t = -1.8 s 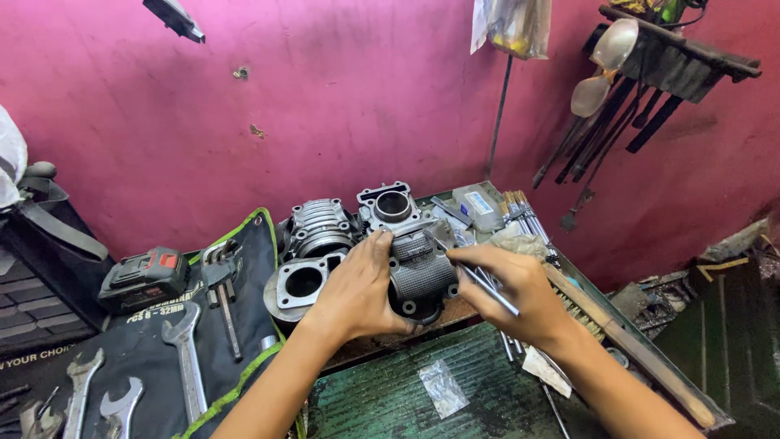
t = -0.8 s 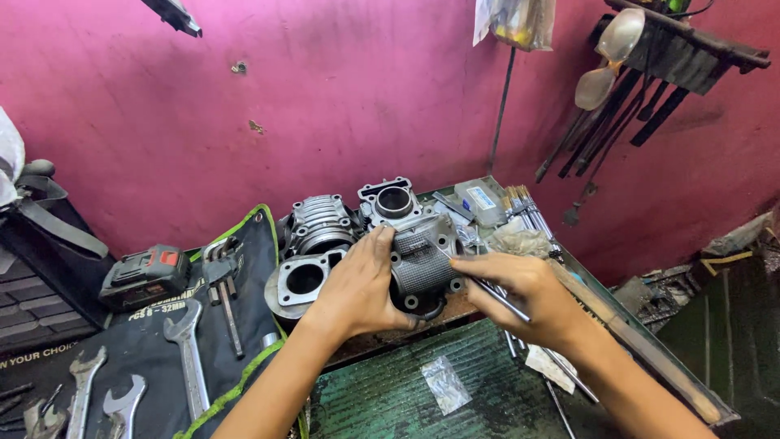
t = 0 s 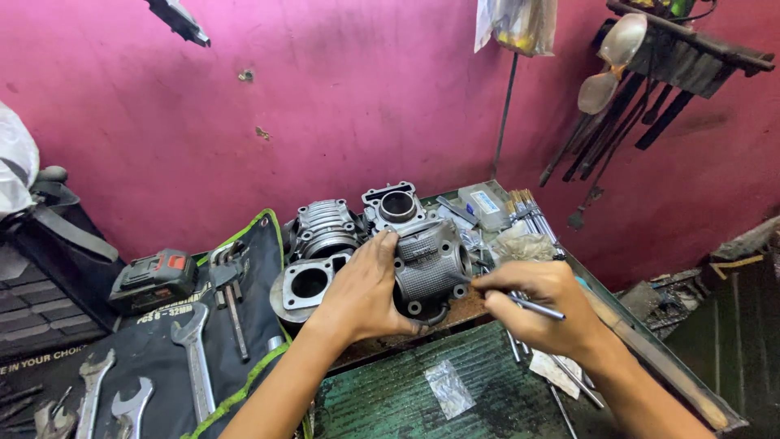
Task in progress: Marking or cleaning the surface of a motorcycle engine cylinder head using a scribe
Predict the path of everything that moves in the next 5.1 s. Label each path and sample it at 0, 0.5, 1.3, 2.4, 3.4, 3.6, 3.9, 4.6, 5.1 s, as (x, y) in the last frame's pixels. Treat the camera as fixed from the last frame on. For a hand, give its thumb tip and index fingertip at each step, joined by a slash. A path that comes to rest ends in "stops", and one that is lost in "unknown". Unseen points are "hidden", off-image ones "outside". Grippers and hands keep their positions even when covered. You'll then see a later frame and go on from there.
thin metal scribe: (518, 301) (512, 301) (526, 295) (513, 291) (506, 295) (515, 292) (517, 295) (511, 297) (507, 289)
right hand: (489, 293)/(474, 292) (494, 295)/(487, 307) (498, 281)/(482, 284) (474, 278)/(470, 263) (467, 285)/(464, 277) (467, 279)/(466, 272) (469, 287)/(466, 276) (467, 288)/(469, 285) (465, 275)/(461, 267)

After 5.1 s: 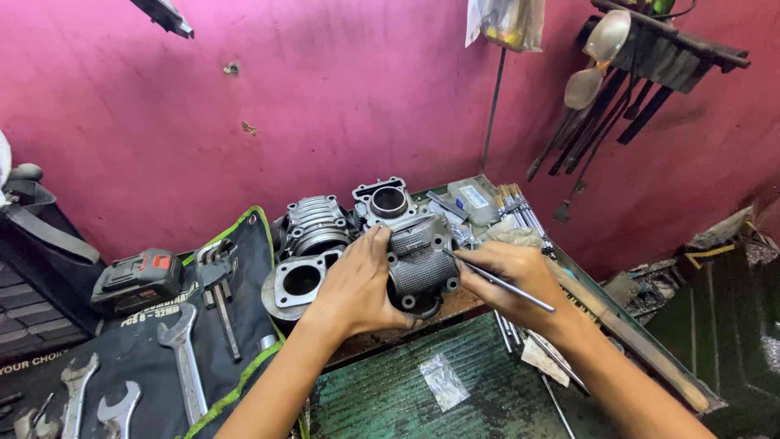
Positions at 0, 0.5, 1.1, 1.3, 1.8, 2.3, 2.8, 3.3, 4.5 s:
thin metal scribe: (500, 282) (499, 300) (494, 296) (500, 306) (504, 295) (501, 301) (508, 299) (499, 295) (500, 307)
right hand: (458, 269)/(454, 261) (454, 286)/(450, 275) (453, 273)/(445, 261) (460, 291)/(455, 285) (464, 276)/(456, 267) (460, 288)/(456, 275) (460, 280)/(455, 272) (459, 279)/(455, 271) (461, 292)/(455, 279)

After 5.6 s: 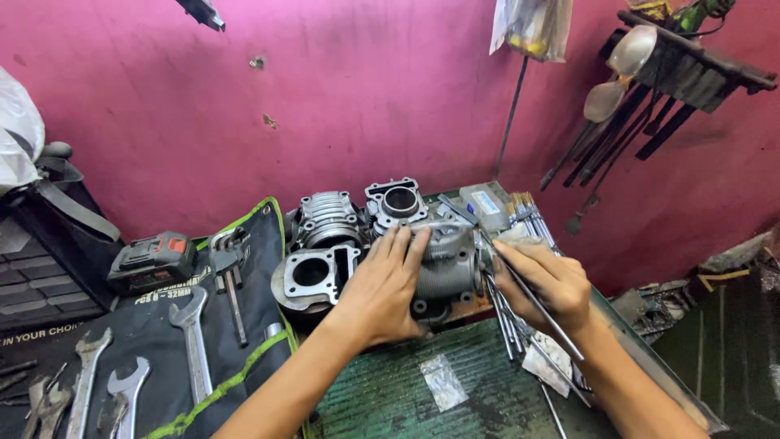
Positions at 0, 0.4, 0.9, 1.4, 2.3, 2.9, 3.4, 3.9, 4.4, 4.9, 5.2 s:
gray ribbed cylinder head: (441, 268) (442, 265) (429, 273) (424, 260) (418, 260) (420, 258) (418, 258) (417, 258) (417, 256) (417, 258) (420, 262)
thin metal scribe: (536, 304) (537, 303) (518, 320) (506, 287) (468, 267) (473, 264) (452, 281) (487, 259) (480, 261) (492, 257) (495, 263)
left hand: (426, 341)/(426, 227) (418, 326)/(432, 221) (416, 348)/(416, 221) (416, 320)/(399, 217) (422, 314)/(396, 218) (425, 318)/(394, 217) (418, 320)/(393, 219) (422, 316)/(393, 217) (418, 317)/(394, 217) (419, 316)/(395, 217) (420, 327)/(401, 216)
right hand: (491, 269)/(493, 250) (495, 260)/(497, 248) (475, 284)/(472, 266) (463, 263)/(457, 256) (421, 264)/(422, 262) (436, 256)/(438, 254) (408, 276)/(408, 274) (446, 253)/(450, 252) (440, 266)/(442, 263) (445, 254)/(450, 252) (451, 260)/(453, 254)

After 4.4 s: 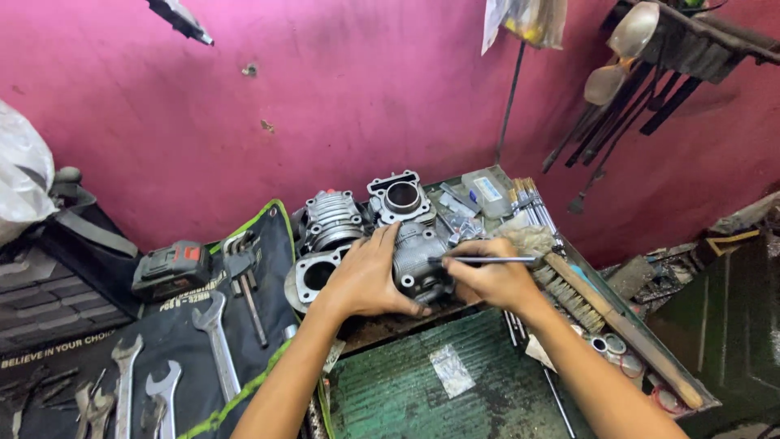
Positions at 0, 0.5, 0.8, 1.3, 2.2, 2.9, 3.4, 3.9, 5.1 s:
thin metal scribe: (483, 260) (494, 255) (497, 262) (468, 290) (467, 296) (469, 292) (464, 294) (451, 298) (449, 307)
left hand: (425, 319)/(398, 222) (426, 318)/(398, 222) (427, 327)/(404, 220) (423, 321)/(400, 208) (412, 334)/(400, 222) (414, 338)/(403, 230) (418, 342)/(402, 231) (418, 337)/(401, 228) (406, 325)/(396, 237)
right hand: (444, 266)/(446, 262) (449, 255)/(453, 252) (454, 261)/(456, 255) (435, 275)/(426, 271) (429, 284)/(417, 275) (430, 276)/(422, 266) (425, 288)/(420, 284) (422, 284)/(414, 279) (407, 309)/(409, 306)

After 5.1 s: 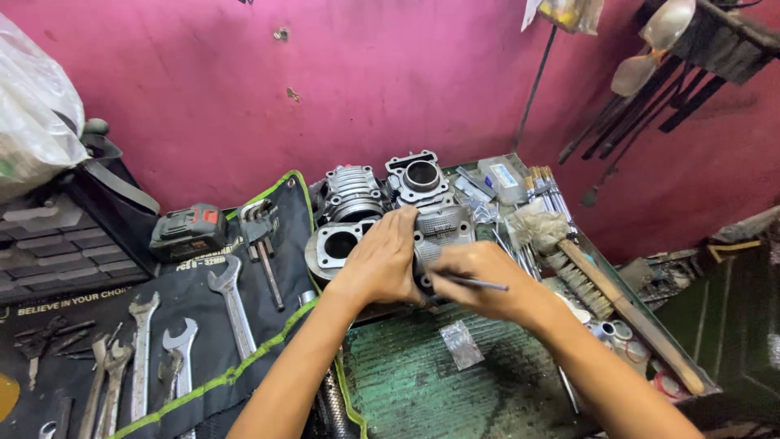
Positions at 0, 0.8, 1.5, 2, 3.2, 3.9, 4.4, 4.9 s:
thin metal scribe: (468, 282) (469, 314) (481, 296) (470, 275) (464, 288) (484, 278) (521, 227) (523, 226)
left hand: (420, 299)/(417, 212) (421, 298)/(416, 211) (422, 309)/(418, 214) (424, 308)/(418, 213) (425, 309)/(416, 214) (427, 312)/(418, 213) stops
right hand: (427, 281)/(427, 279) (439, 294)/(426, 282) (449, 280)/(440, 268) (445, 252)/(437, 242) (437, 262)/(430, 253) (448, 264)/(440, 255) (464, 220)/(461, 216) (463, 219)/(462, 218)

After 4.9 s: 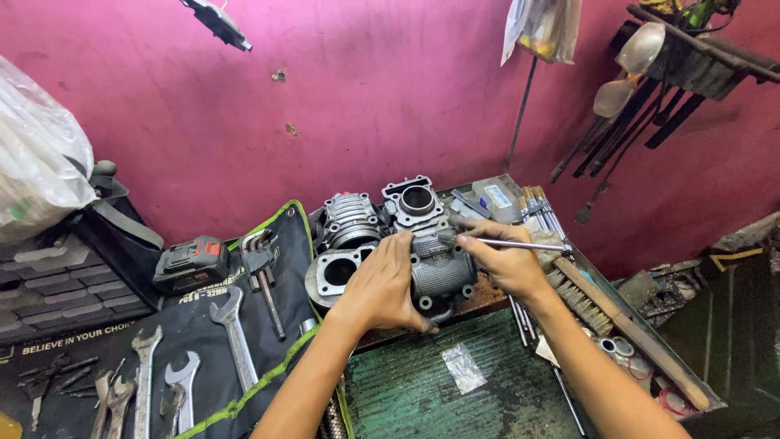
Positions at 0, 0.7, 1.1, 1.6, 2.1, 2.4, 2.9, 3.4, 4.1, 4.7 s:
thin metal scribe: (513, 244) (515, 251) (515, 251) (524, 251) (504, 260) (495, 264) (510, 264) (501, 259) (500, 268) (512, 261)

